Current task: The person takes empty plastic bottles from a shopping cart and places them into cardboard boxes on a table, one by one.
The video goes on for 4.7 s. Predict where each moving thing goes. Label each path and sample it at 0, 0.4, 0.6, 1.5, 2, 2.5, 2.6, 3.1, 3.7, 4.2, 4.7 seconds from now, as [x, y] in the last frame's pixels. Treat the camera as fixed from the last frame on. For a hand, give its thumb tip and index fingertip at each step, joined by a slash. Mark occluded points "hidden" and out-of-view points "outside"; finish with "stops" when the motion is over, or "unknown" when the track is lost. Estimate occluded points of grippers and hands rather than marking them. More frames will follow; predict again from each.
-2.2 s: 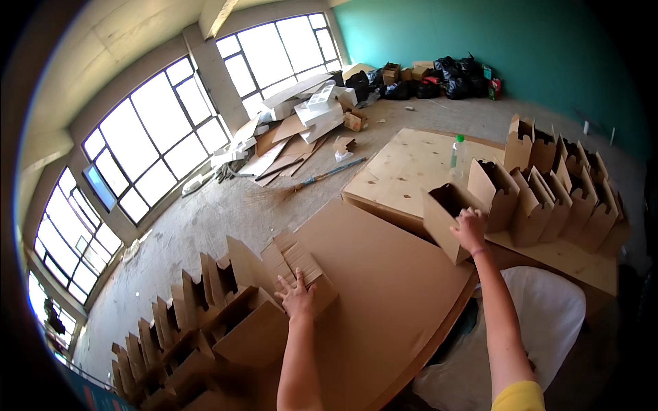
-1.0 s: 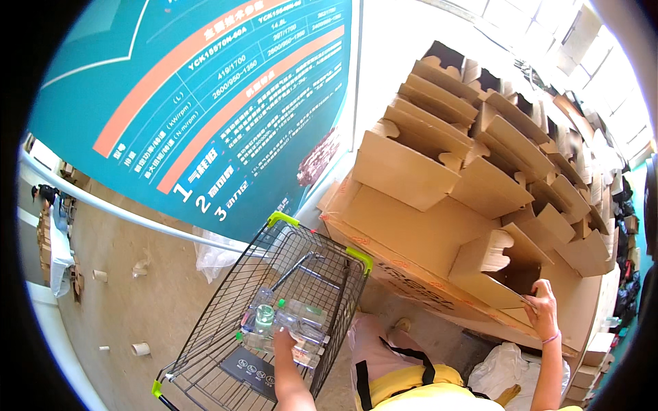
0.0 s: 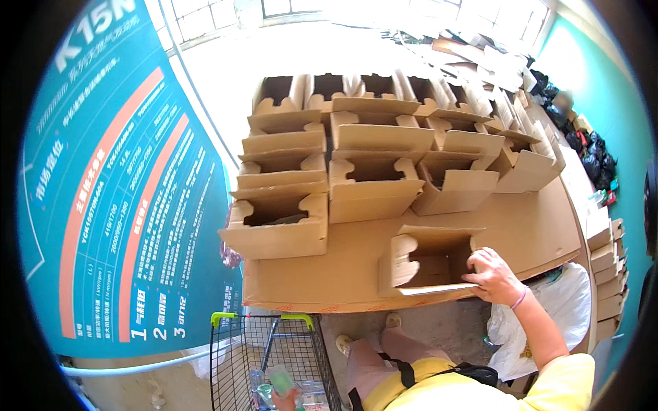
brown cardboard box: [432, 261] [449, 261] [471, 255] [458, 257] [453, 262] [467, 256] [480, 250] [524, 215] [524, 194] stops
brown cardboard box: [598, 228] [598, 228] [598, 228] [598, 228] [598, 228] [598, 228] [598, 228] [598, 228] [593, 236] [590, 230] [594, 207]
clear plastic bottle with green cap: [282, 384] [264, 361] [423, 244] [430, 266] hidden hidden hidden hidden hidden hidden hidden
left hand: [293, 388]/[279, 385] [295, 382]/[247, 332] [457, 270]/[436, 221] [408, 296]/[393, 273] [405, 289]/[415, 241] [422, 290]/[438, 247] [436, 283]/[452, 243] [481, 238]/[492, 204] [485, 216]/[497, 184] [489, 215]/[500, 183] [491, 213]/[502, 182]
right hand: [472, 290]/[467, 280] [478, 286]/[475, 278] [479, 286]/[477, 281] [464, 285]/[468, 262] [456, 266]/[462, 249] [472, 264]/[473, 256] [483, 261]/[485, 253] [533, 248]/[536, 242] [591, 238]/[598, 234] [595, 239]/[597, 239] [598, 241]/[601, 234]

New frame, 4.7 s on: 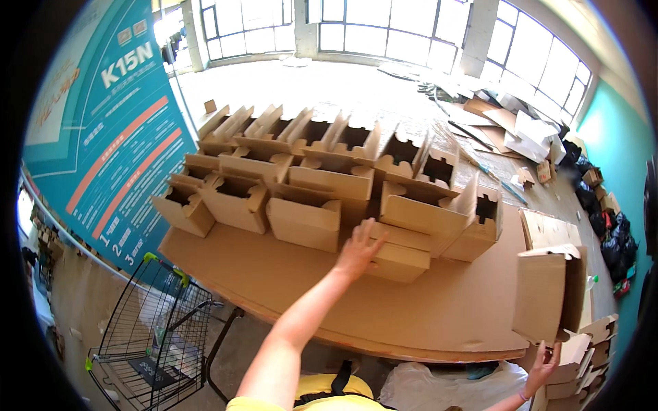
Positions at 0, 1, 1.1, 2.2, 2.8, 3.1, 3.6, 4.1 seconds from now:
brown cardboard box: [550, 294] [222, 244] [225, 243] [270, 266] [255, 263] [248, 272] [246, 263] [238, 254]
clear plastic bottle with green cap: hidden [133, 317] [133, 317] [168, 340] [134, 288] [136, 246] [262, 272] [260, 272]
left hand: [371, 264]/[385, 232] [176, 305]/[176, 300] [172, 309]/[172, 304] [180, 350]/[169, 342] [128, 292]/[128, 290] [116, 242]/[131, 231] [258, 290]/[275, 260] [244, 276]/[258, 254]
right hand: [543, 344]/[553, 336] [280, 276]/[281, 267] [280, 276]/[280, 264] [313, 303]/[312, 296] [306, 306]/[309, 305] [301, 314]/[304, 315] [283, 309]/[288, 311] [273, 298]/[283, 283]

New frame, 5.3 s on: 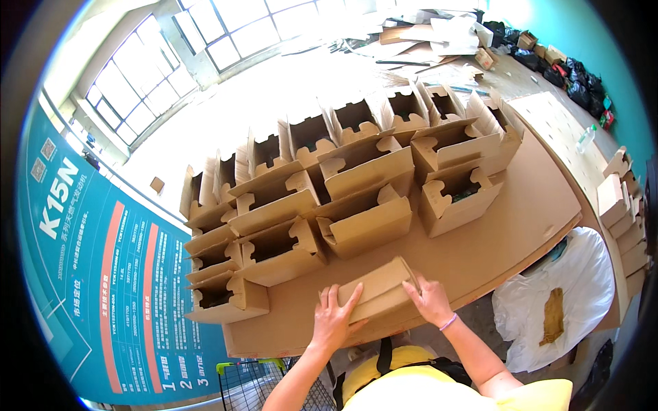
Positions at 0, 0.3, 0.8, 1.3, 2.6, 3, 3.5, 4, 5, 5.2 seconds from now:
brown cardboard box: [376, 292] [401, 245] [398, 245] [400, 244] [371, 256] [383, 250] [390, 250] [399, 247] stops
brown cardboard box: [613, 199] [613, 199] [613, 199] [613, 199] [601, 202] [604, 191] [618, 206] [458, 345] [320, 361] [315, 343]
left hand: [364, 319]/[361, 285] [388, 275]/[388, 243] [384, 267]/[386, 237] [376, 272]/[378, 247] [347, 286]/[342, 254] [359, 278]/[352, 248] [376, 276]/[366, 247] [403, 392]/[356, 369] [330, 363]/[315, 358] [296, 383]/[279, 378]
right hand: [404, 286]/[413, 269] [434, 260]/[442, 239] [442, 285]/[448, 263] [457, 342]/[465, 321] [604, 207]/[609, 203] [608, 199]/[606, 204] [621, 197]/[619, 187] [535, 310]/[527, 298] [375, 338]/[349, 328] [370, 321]/[366, 318]

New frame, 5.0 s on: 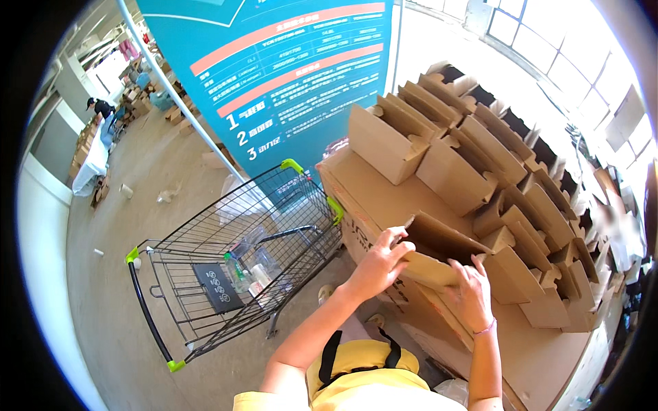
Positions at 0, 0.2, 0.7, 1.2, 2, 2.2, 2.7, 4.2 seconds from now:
brown cardboard box: [437, 253] [431, 239] [455, 260] [456, 259] [470, 197] [499, 199] [560, 176] [514, 189]
clear plastic bottle with green cap: [236, 270] [236, 270] [241, 281] [242, 284] [404, 152] [468, 222] [437, 237] hidden
left hand: [405, 264]/[412, 247] [354, 243]/[356, 223] [249, 291]/[239, 290] [253, 286]/[237, 289] [405, 204]/[426, 153] [445, 237]/[464, 209] [432, 229]/[450, 209] [422, 224]/[457, 202]
right hand: [449, 290]/[456, 262] [460, 278]/[466, 272] [471, 295]/[471, 286] [471, 299]/[472, 289] [439, 270]/[439, 269] [436, 268]/[436, 269] [442, 267]/[447, 255] [464, 252]/[475, 250]

